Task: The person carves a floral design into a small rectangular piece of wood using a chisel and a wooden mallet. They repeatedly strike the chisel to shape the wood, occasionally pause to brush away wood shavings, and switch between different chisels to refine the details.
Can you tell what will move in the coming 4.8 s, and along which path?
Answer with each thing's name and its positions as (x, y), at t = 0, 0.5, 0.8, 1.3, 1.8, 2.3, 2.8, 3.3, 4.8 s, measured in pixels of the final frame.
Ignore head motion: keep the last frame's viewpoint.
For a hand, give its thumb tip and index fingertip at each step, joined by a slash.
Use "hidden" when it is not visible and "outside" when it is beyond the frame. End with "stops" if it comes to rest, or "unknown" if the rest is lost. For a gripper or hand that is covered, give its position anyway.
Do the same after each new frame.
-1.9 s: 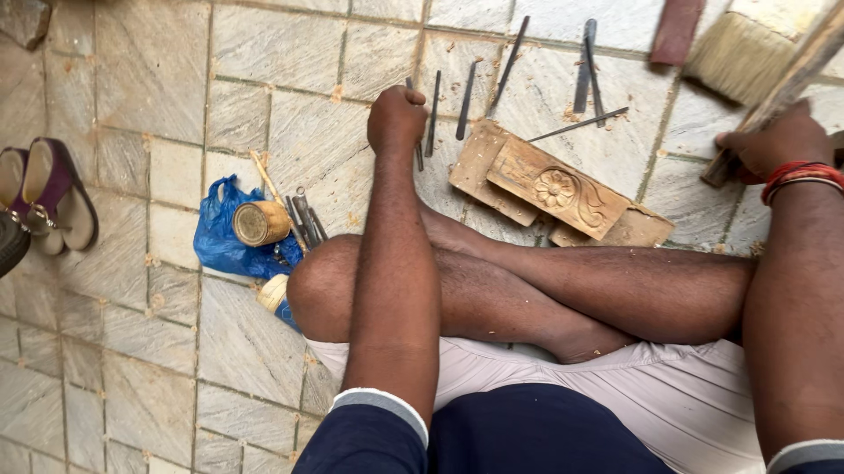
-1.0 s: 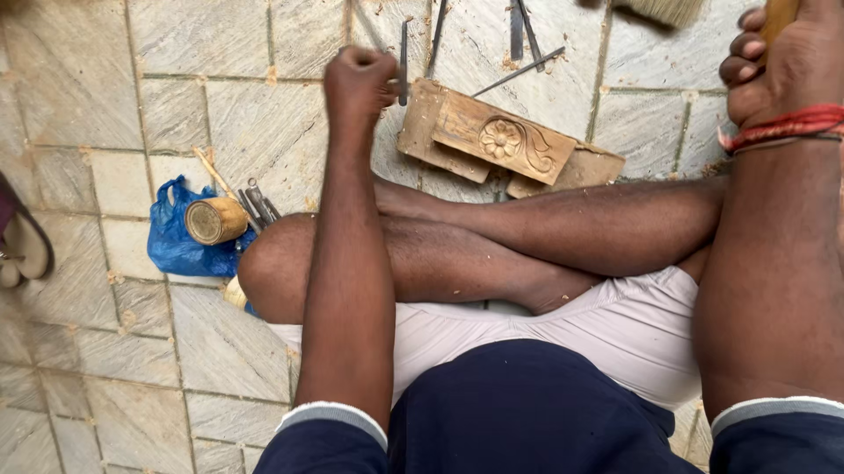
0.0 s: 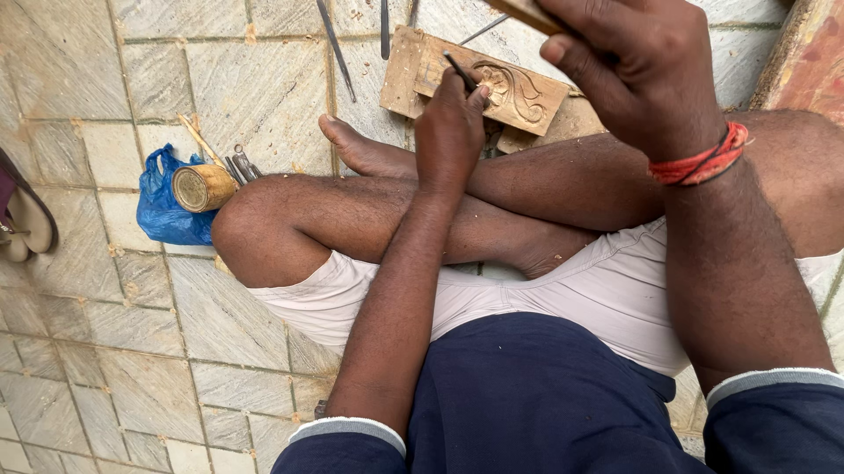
wooden mallet stick: (530, 13) (468, 24) (462, 20) (487, 30) (489, 30) outside (622, 10) (473, 28) outside
dark steel gouge chisel: (464, 76) (468, 80) (467, 81) (466, 85) (468, 80) (434, 50) (477, 68) (482, 71) outside
long thin steel chisel: (484, 29) (484, 29) (484, 29) (484, 29) (484, 29) (484, 29) (484, 29) (484, 29) outside
left hand: (482, 88)/(470, 79) (482, 95)/(459, 77) (479, 99)/(458, 81) (477, 99)/(461, 92) (484, 96)/(463, 81) (456, 71)/(456, 56) (479, 86)/(482, 76) (479, 86)/(484, 77) outside
right hand: (556, 48)/(550, 13) (523, 88)/(506, 33) (536, 100)/(527, 37) (534, 98)/(543, 6) (506, 120)/(511, 42) (665, 20)/outside (622, 45)/(616, 5) (549, 89)/(555, 41) outside

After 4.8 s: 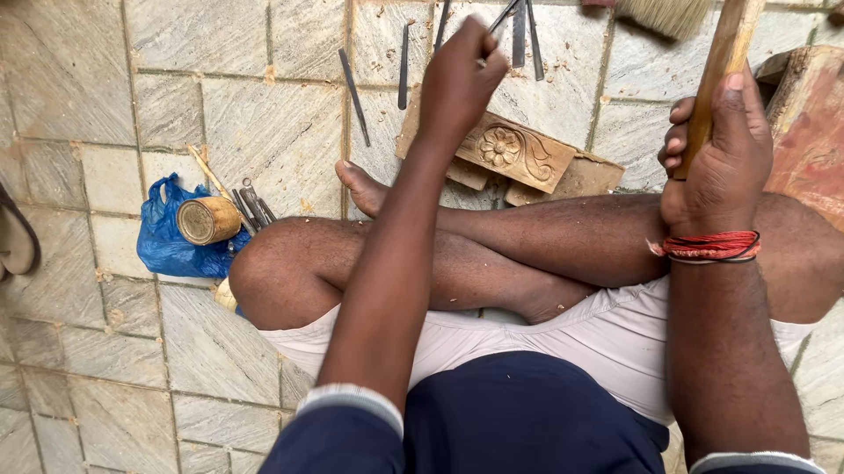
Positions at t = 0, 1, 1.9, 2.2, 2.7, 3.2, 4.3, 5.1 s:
wooden mallet stick: (723, 68) (382, 91) (667, 73) (777, 72) (767, 19) (750, 75) (650, 88) (460, 116)
short flat steel chisel: (404, 66) (404, 66) (404, 66) (404, 66) (404, 66) (404, 66) (472, 135) (477, 133)
long thin steel chisel: (485, 55) (420, 135) (429, 132) (453, 68) (576, 99) (583, 103) stops
left hand: (496, 56)/(489, 48) (459, 151)/(446, 141) (459, 141)/(454, 127) (454, 74)/(456, 53) (543, 99)/(542, 104) (372, 54)/(365, 58) (491, 142)/(472, 136) (492, 140)/(469, 123)
right hand: (736, 80)/(721, 55) (456, 133)/(444, 94) (665, 102)/(682, 62) (823, 51)/(774, 69) (778, 48)/(747, 55) (772, 66)/(738, 69) (652, 104)/(641, 82) (521, 183)/(530, 130)

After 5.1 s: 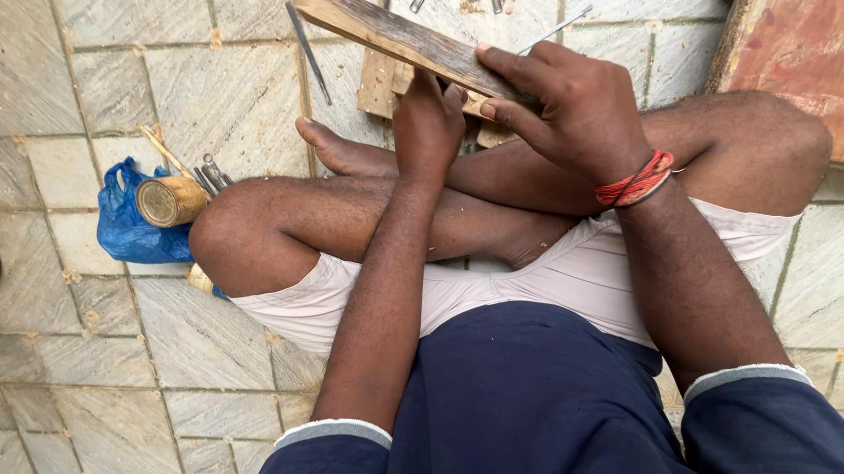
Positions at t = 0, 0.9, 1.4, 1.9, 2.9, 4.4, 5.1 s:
wooden mallet stick: (415, 43) outside outside outside (461, 51) (396, 64) (421, 53)
dark steel gouge chisel: (417, 5) (417, 5) outside (410, 3) (436, 83) hidden (448, 87)
short flat steel chisel: (444, 84) (349, 7) (353, 41) stops
left hand: (458, 84)/(432, 70) (340, 20)/(333, 12) outside (444, 44)/(436, 31) (461, 90)/(448, 82) (459, 95)/(445, 92) (462, 95)/(446, 78)
right hand: (486, 108)/(488, 49) outside outside outside (510, 91)/(504, 50) (501, 116)/(484, 83) (511, 105)/(494, 52)

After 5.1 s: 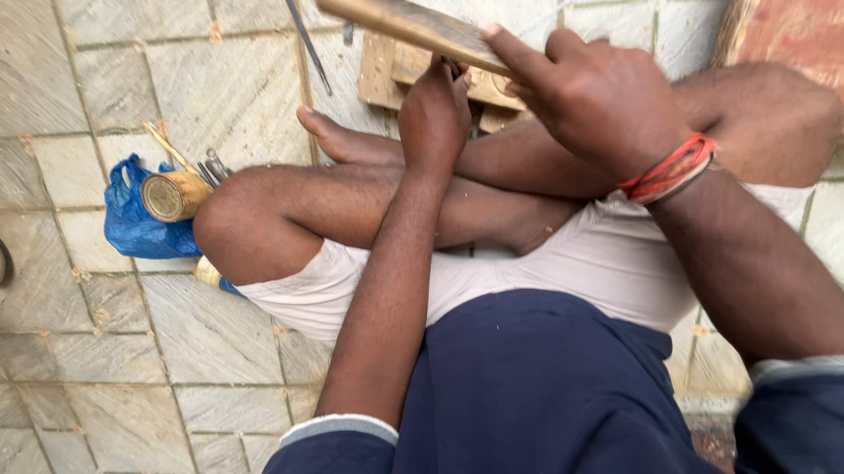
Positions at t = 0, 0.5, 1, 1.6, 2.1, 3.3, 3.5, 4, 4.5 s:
wooden mallet stick: (422, 29) (471, 32) (664, 19) (461, 36) (643, 19) (669, 1) (669, 32) (626, 33) (579, 34)
dark steel gouge chisel: (452, 66) (453, 63) (444, 62) (450, 65) (461, 48) (412, 61) (417, 53) (440, 49) (451, 55)
left hand: (468, 77)/(451, 60) (471, 78)/(455, 68) (465, 74)/(458, 67) (468, 81)/(455, 70) (466, 72)/(467, 61) (434, 61)/(434, 63) (446, 63)/(445, 55) (455, 56)/(447, 50) (463, 59)/(451, 55)
right hand: (522, 84)/(503, 24) (519, 100)/(542, 20) (660, 61)/(635, 38) (542, 100)/(551, 40) (645, 39)/(624, 5) (681, 22)/(648, 23) (692, 6)/(662, 44) (662, 8)/(639, 54) (592, 42)/(570, 46)

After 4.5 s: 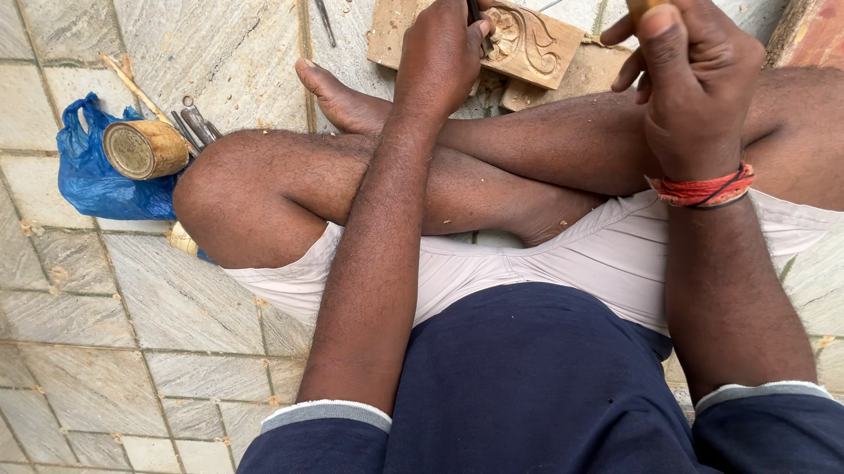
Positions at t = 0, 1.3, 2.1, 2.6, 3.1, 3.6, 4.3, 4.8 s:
wooden mallet stick: (644, 7) hidden hidden (645, 20) (685, 6) (694, 9) (688, 8) (686, 10)
dark steel gouge chisel: (475, 16) (476, 19) (484, 18) (489, 16) (468, 17) (472, 15) (485, 25) (453, 18)
left hand: (487, 23)/(474, 16) (488, 28)/(472, 19) (498, 33)/(484, 20) (499, 36)/(491, 18) (470, 8)/(463, 2) (480, 11)/(469, 1) (477, 11)/(471, 19) (469, 28)/(471, 27)
right hand: (662, 18)/(626, 20) (591, 32)/(617, 37) (586, 30)/(599, 13) (604, 24)/(623, 24) outside/(672, 16) (675, 27)/(685, 35) (678, 38)/(683, 34) (676, 42)/(677, 40)

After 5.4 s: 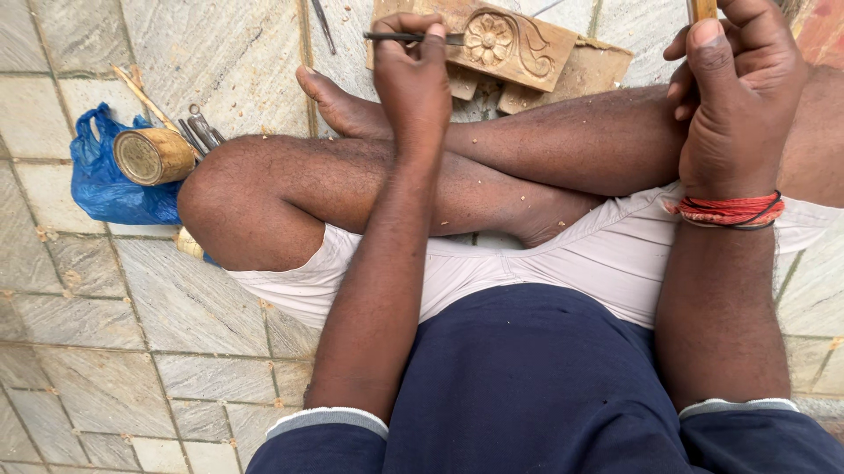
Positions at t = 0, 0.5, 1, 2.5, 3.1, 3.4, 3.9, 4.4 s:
wooden mallet stick: (703, 11) outside outside outside (679, 18) (662, 7) (628, 18) (594, 32)
dark steel gouge chisel: (414, 37) outside outside outside outside outside hidden hidden
wide flat steel chisel: hidden outside outside outside (488, 18) (488, 27) (495, 32) (495, 34)
left hand: (439, 22)/(429, 21) outside outside outside (486, 23)/outside (486, 18)/(487, 17) (491, 17)/(483, 28) (493, 19)/(491, 18)
right hand: (700, 25)/(698, 1) (717, 13)/outside (708, 2)/outside outside (693, 15)/outside (661, 21)/outside (619, 38)/(625, 39) (612, 65)/(620, 45)

